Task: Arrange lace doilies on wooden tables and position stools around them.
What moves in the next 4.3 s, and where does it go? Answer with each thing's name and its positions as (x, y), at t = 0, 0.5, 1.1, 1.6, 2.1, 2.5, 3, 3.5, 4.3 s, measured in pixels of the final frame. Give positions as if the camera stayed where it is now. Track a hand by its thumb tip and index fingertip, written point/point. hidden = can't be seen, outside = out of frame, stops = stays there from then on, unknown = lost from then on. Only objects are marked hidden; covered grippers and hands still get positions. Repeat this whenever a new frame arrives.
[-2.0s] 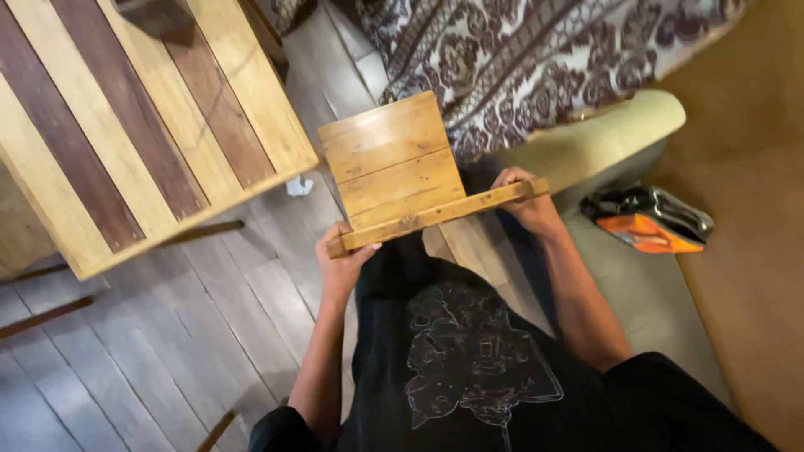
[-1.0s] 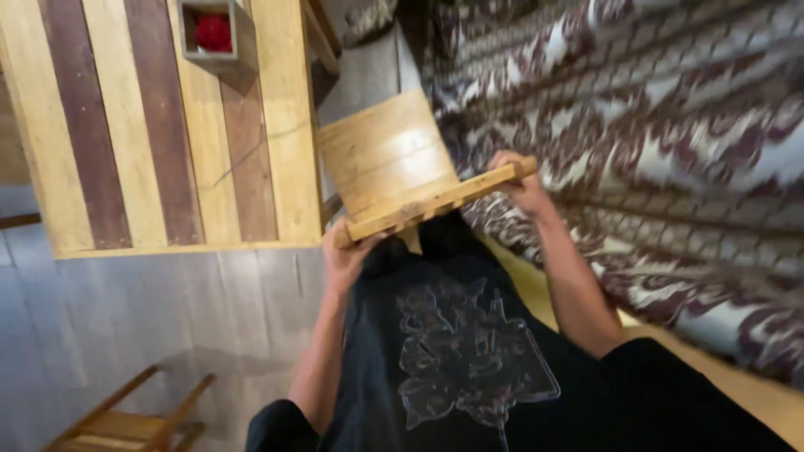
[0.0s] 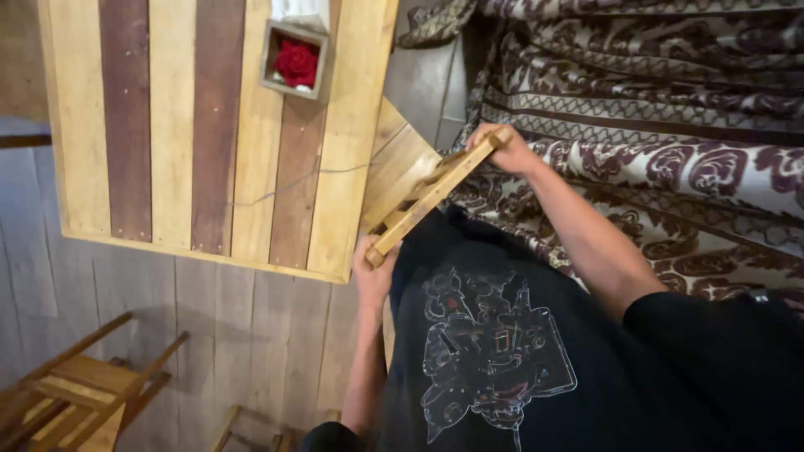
honey-colored wooden chair with slatted back: (404, 180) (391, 157) (397, 174) (408, 192) (410, 184) (411, 176) (397, 156) (404, 133) (423, 120)
left hand: (398, 243)/(387, 245) (380, 233)/(368, 226) (393, 245)/(378, 236) (398, 256)/(383, 248) (424, 257)/(409, 235) (437, 212)/(433, 184) (409, 196)/(412, 160) (418, 173)/(425, 138) (528, 98)/(504, 39)
right hand: (478, 151)/(475, 149) (456, 124)/(441, 120) (448, 140)/(436, 128) (454, 164)/(456, 124) (468, 159)/(472, 128) (462, 164)/(464, 139) (424, 133)/(430, 108) (423, 124)/(418, 106) (500, 66)/(494, 34)

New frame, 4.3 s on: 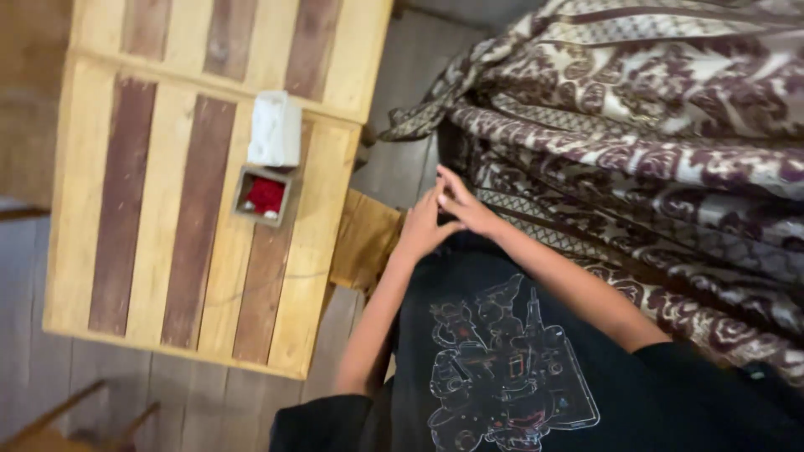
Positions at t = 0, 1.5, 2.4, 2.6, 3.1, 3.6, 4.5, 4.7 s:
left hand: (463, 226)/(441, 178) (520, 49)/(508, 15) outside outside outside outside outside (492, 21)/(468, 3)
right hand: (439, 198)/(437, 167) (578, 75)/(600, 75) outside outside (662, 27)/outside (718, 18)/(769, 13) outside (493, 16)/outside

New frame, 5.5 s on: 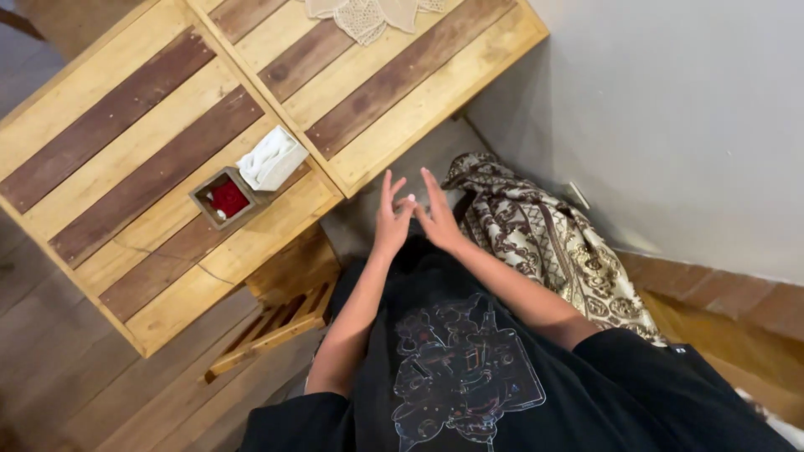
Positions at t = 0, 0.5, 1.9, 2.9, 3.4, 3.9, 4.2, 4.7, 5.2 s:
honey-colored wooden chair with slatted back: (286, 295) (286, 295) (282, 305) (294, 307) (307, 314) (321, 305) (345, 294) (391, 236) (419, 185)
left hand: (413, 201)/(388, 172) (365, 258)/(348, 224) (290, 351)/(282, 328) (229, 399)/(238, 382) (235, 401)/(246, 383) (224, 377)/(239, 366) (250, 353)/(267, 346) (325, 288)/(335, 281) (369, 243)/(373, 231)
right hand: (414, 205)/(425, 171) (374, 264)/(392, 234) (296, 334)/(294, 332) (289, 395)/(295, 395) (299, 410)/(304, 415) (288, 401)/(293, 401) (314, 385)/(319, 387) (386, 308)/(391, 312) (425, 236)/(431, 240)

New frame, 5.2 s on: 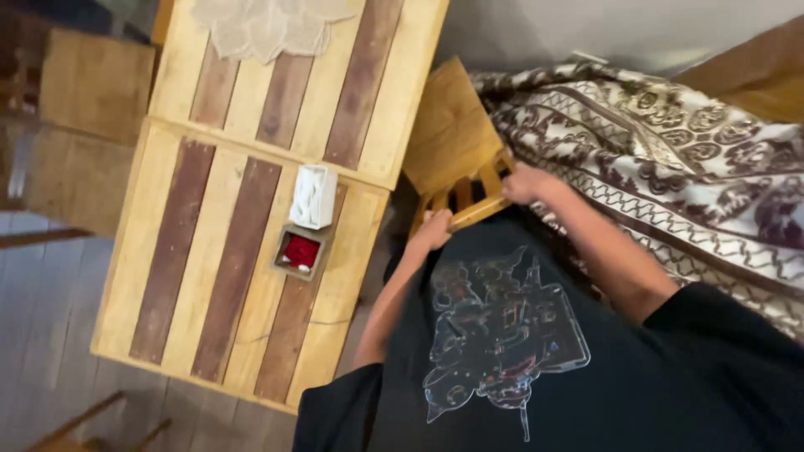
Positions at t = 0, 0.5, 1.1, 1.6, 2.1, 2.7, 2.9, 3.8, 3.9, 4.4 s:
honey-colored wooden chair with slatted back: (455, 153) (449, 151) (453, 95) (460, 83) (476, 86) (456, 123) stops
left hand: (452, 231)/(447, 219) (473, 191)/(464, 184) (470, 103)/(457, 101) (480, 92)/(456, 75) (461, 144)/(437, 139) (359, 334)/(341, 326) (349, 331)/(336, 322) (230, 432)/(196, 406) (225, 434)/(191, 403) (202, 434)/(175, 412)
right hand: (503, 191)/(509, 191) (493, 122)/(499, 122) (465, 50)/(471, 49) (482, 41)/(483, 41) (487, 120)/(466, 120) (403, 310)/(378, 308) (394, 304)/(367, 304) (262, 425)/(243, 400) (255, 429)/(238, 403) (237, 423)/(224, 396)

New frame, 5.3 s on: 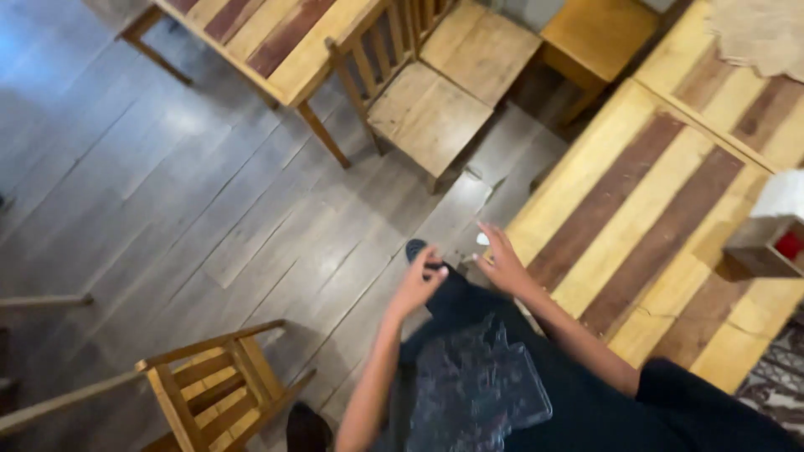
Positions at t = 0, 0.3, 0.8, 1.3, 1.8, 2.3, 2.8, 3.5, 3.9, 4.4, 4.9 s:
pale weathered wooden chair with slatted back: (415, 110) (415, 110) (415, 110) (415, 110) (422, 109) (425, 147) (391, 176) (372, 216) (381, 260) (431, 335) (516, 391)
left hand: (444, 271)/(436, 245) (376, 191)/(368, 170) (367, 85)/(368, 66) (354, 5)/outside (353, 38)/(362, 38) (365, 76)/(371, 85) (347, 142)/(348, 148) (271, 196)/(264, 164) (292, 247)/(299, 226) (393, 374)/(393, 349) outside/(516, 442)
right hand: (475, 257)/(480, 222) (409, 175)/(411, 139) (369, 91)/(376, 65) (371, 43)/(379, 42) (366, 44)/(367, 57) (354, 121)/(365, 131) (324, 169)/(334, 159) (328, 260)/(337, 251) (315, 307)/(332, 302) (413, 442)/(435, 430) outside

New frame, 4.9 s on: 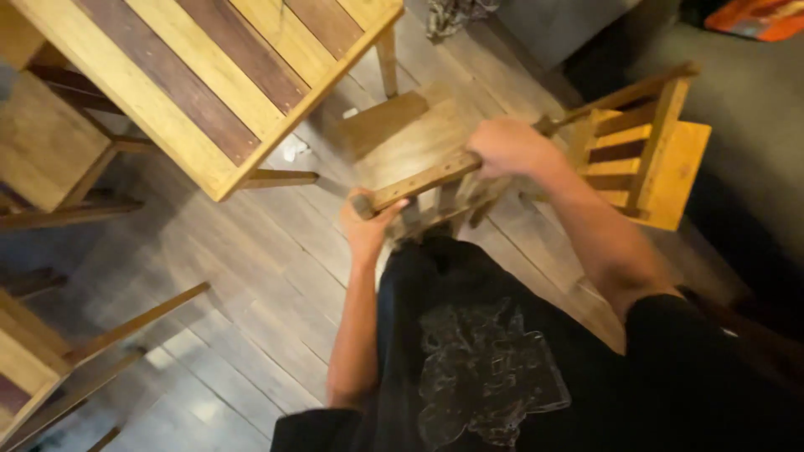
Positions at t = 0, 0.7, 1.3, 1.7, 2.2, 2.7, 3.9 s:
pale weathered wooden chair with slatted back: (415, 157) (464, 20) outside outside outside outside outside
left hand: (403, 201)/(377, 205) (449, 75)/(440, 64) outside outside outside outside outside
right hand: (481, 178)/(481, 160) (522, 19)/(519, 8) outside outside outside outside outside

